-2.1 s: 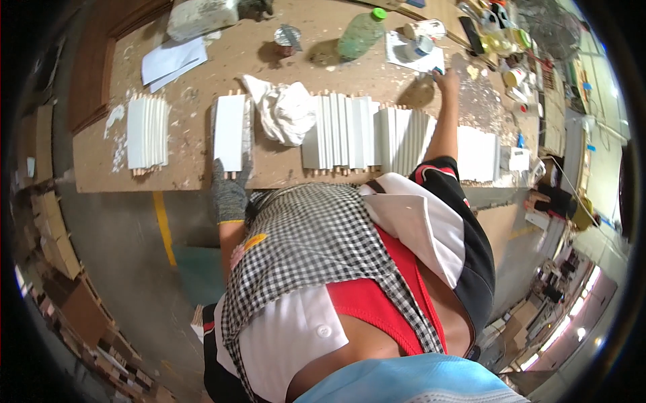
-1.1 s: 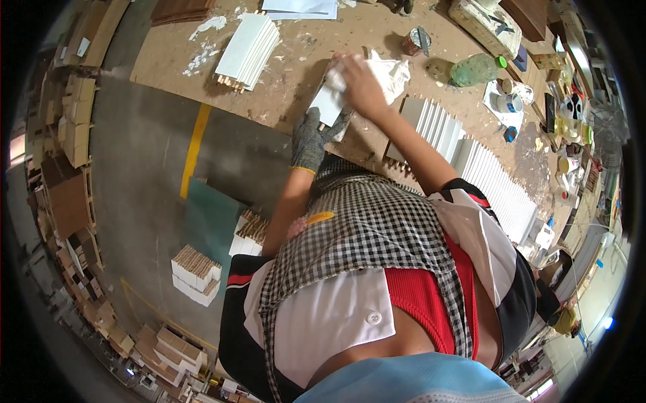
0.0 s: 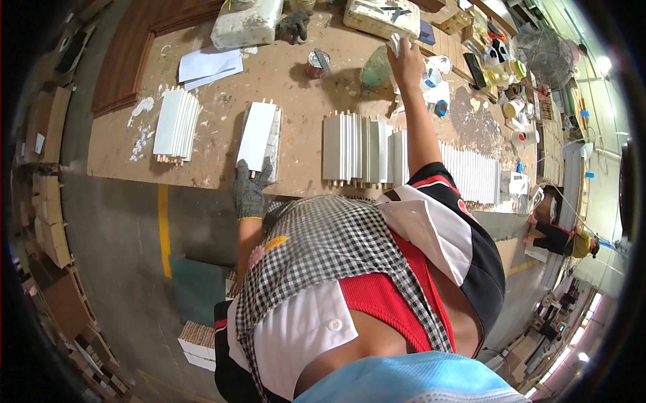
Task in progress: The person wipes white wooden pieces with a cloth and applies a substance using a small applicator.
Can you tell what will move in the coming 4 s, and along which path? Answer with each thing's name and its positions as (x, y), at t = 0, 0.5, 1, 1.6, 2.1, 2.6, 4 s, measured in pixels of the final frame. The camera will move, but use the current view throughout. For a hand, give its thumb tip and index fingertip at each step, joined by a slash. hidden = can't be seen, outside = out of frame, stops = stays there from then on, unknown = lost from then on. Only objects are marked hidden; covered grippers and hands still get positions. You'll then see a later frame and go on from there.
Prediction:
white cloth: (396, 50) (390, 92) (388, 45) (305, 106) (268, 145) (300, 135) (304, 97)
green plastic bottle: (378, 69) (435, 69) (371, 63) stops
left hand: (240, 160)/(252, 158) (253, 161)/(238, 151) (264, 161)/(240, 148) (260, 159)/(243, 150) (270, 156)/(246, 151) (271, 154)/(247, 144) (255, 169)/(217, 159)
right hand: (387, 50)/(401, 44) (430, 86)/(424, 80) (380, 45)/(395, 40) (290, 119)/(293, 99) (260, 151)/(248, 141) (269, 100)/(270, 93) (315, 67)/(302, 72)

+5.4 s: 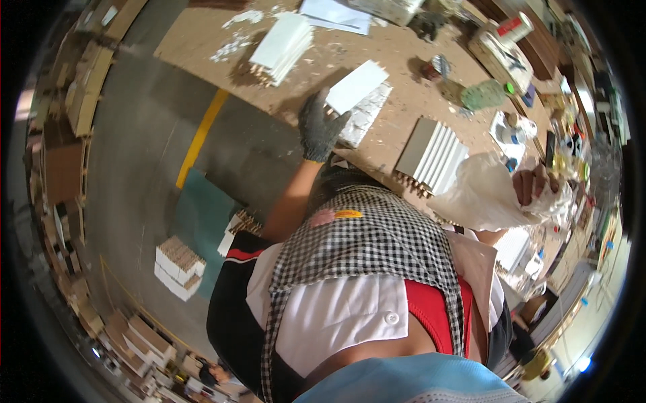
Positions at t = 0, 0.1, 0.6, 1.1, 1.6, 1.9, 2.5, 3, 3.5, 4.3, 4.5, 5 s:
white cloth: (495, 191) (497, 202) (443, 177) stops
small blue applicator: (511, 164) (511, 164) (511, 165) (512, 152) (382, 106) (365, 105) (374, 104) (381, 102) (458, 110) (476, 126) (485, 134) (503, 161)
white wooden slat: (355, 88) (362, 92) (342, 91) (342, 91) (342, 91) (342, 91) (342, 91) (342, 91) (315, 69) (273, 38) (264, 39) hidden
white wooden slat: (275, 40) (275, 40) (284, 36) (329, 73) (375, 117) (373, 121) (373, 120) (379, 120) (348, 94) (269, 37) (259, 36) (262, 29)
left hand: (349, 114)/(327, 90) (354, 123)/(333, 95) (263, 61)/(240, 48) (288, 109)/(272, 81) (355, 134)/(340, 95) (355, 132)/(340, 96) (358, 134)/(344, 98) (365, 135)/(355, 99) (338, 122)/(307, 96) (275, 58)/(248, 42) (266, 58)/(236, 38) (272, 45)/(249, 17)
right hand: (424, 132)/(420, 131) (434, 140)/(430, 137) (495, 156)/(498, 162) (513, 162)/(514, 150) (388, 117)/(384, 95) (375, 113)/(364, 96) (380, 112)/(370, 95) (388, 112)/(380, 94) (455, 121)/(465, 104) (472, 136)/(482, 122) (482, 145)/(492, 132) (502, 165)/(505, 165)

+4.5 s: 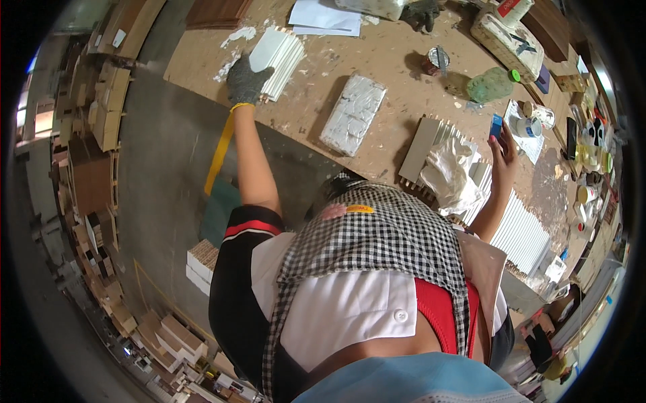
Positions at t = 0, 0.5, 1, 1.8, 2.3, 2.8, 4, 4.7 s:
white cloth: (451, 174) (451, 174) (454, 171) (503, 183) (502, 179) (368, 122) (390, 116) (486, 118)
small blue applicator: (496, 126) (520, 154) stops
white wooden slat: (417, 149) (417, 149) (417, 149) (419, 143) (404, 120) (380, 100) (382, 96) (367, 107)
left hand: (273, 71)/(243, 54) (279, 57)/(253, 32) (410, 140)/(410, 108) (407, 130)/(405, 117) (386, 125)/(386, 109) (364, 129)/(346, 109) (346, 114)/(356, 103) (358, 139)/(329, 112)
right hand: (493, 137)/(502, 123) (519, 158)/(523, 157) (448, 184)/(456, 167) (527, 178)/(521, 160) (525, 176)/(518, 156) (364, 144)/(355, 122) (363, 123)/(360, 108) (507, 75)/(521, 76)

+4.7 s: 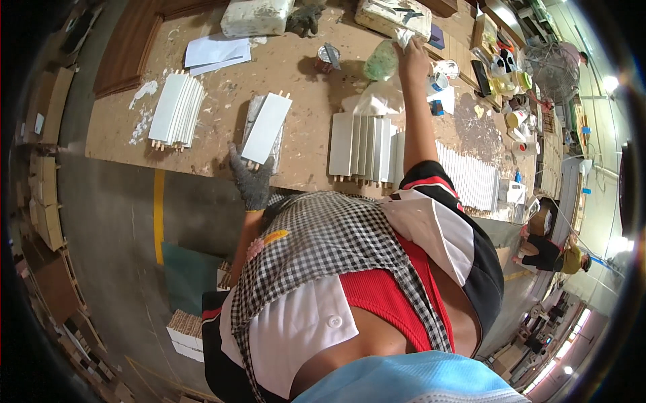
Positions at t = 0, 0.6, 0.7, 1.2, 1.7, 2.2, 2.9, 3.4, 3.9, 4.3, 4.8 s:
white cloth: (384, 93) (397, 82) (397, 87) (385, 92) (362, 81) (308, 130) (322, 116) (332, 121) (310, 124) stops
green plastic bottle: (383, 60) (442, 70) (460, 84) (373, 57) stops
small blue applicator: (436, 107) (436, 107) (436, 107) (436, 107) (436, 107) (436, 107) (436, 107) (436, 107) (436, 106) (363, 94) (285, 98)
left hand: (268, 161)/(234, 146) (271, 159)/(236, 146) (270, 160)/(235, 145) (270, 161)/(235, 147) (239, 155)/(246, 141) (247, 151)/(245, 140) (269, 149)/(232, 138) (266, 158)/(239, 143) (254, 161)/(229, 142) stops
right hand: (393, 45)/(408, 39) (447, 90)/(442, 85) (440, 94)/(433, 86) (393, 39)/(406, 37) (334, 83)/(341, 75) (262, 160)/(245, 141) (291, 77)/(299, 73) (319, 100)/(330, 103) (431, 111)/(440, 108) (367, 105)/(365, 88) (295, 107)/(285, 90)

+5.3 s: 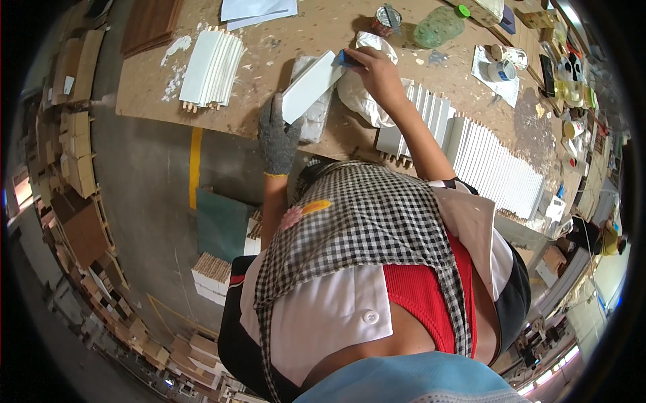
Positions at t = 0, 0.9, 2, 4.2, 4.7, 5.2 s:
small blue applicator: (348, 57) (361, 59) (345, 78) (302, 119) (416, 90) (502, 100)
white wooden slat: (312, 87) (305, 87) (315, 81) (307, 92) (301, 97) (295, 99)
left hand: (302, 119)/(278, 96) (301, 133)/(270, 100) (314, 118)/(299, 93) (276, 112)/(291, 108) (276, 124)/(278, 118) (272, 128)/(266, 125)
right hand: (354, 68)/(348, 50) (358, 67)/(365, 46) (349, 87)/(347, 67) (318, 121)/(303, 109) (416, 102)/(420, 85) (469, 78)/(475, 73)

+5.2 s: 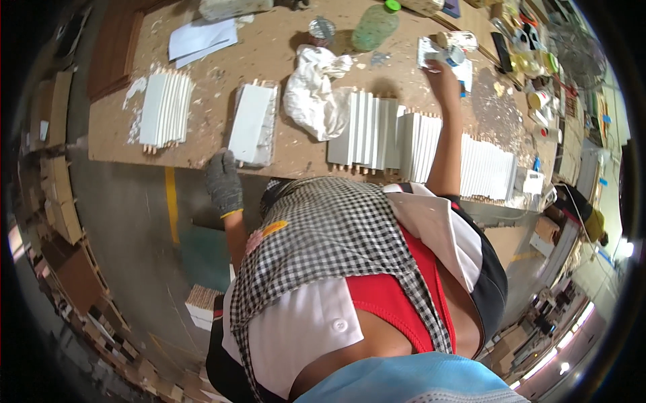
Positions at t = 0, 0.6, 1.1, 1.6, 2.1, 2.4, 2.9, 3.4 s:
white cloth: (316, 93) (286, 81) (324, 116) (309, 51) (327, 41) (373, 84) (434, 110) (439, 114)
white wooden slat: (249, 122) (260, 114) (265, 109) (263, 104) (244, 123) (164, 93) stops
white wooden slat: (339, 136) (339, 136) (339, 136) (339, 136) (339, 136) (339, 136) (339, 136) (342, 114)
left hand: (231, 153)/(226, 151) (271, 144)/(235, 127) (279, 147)/(236, 120) (271, 127)/(240, 111) (223, 162)/(232, 139) (176, 110)/(152, 101) (345, 141)/(333, 110) (345, 130)/(327, 103)
right hand: (423, 74)/(429, 69) (296, 66)/(296, 54) (319, 119)/(321, 104) (298, 43)/(305, 43) (345, 23)/(340, 33) (403, 57)/(393, 73) (471, 106)/(458, 90) (474, 111)/(460, 96)

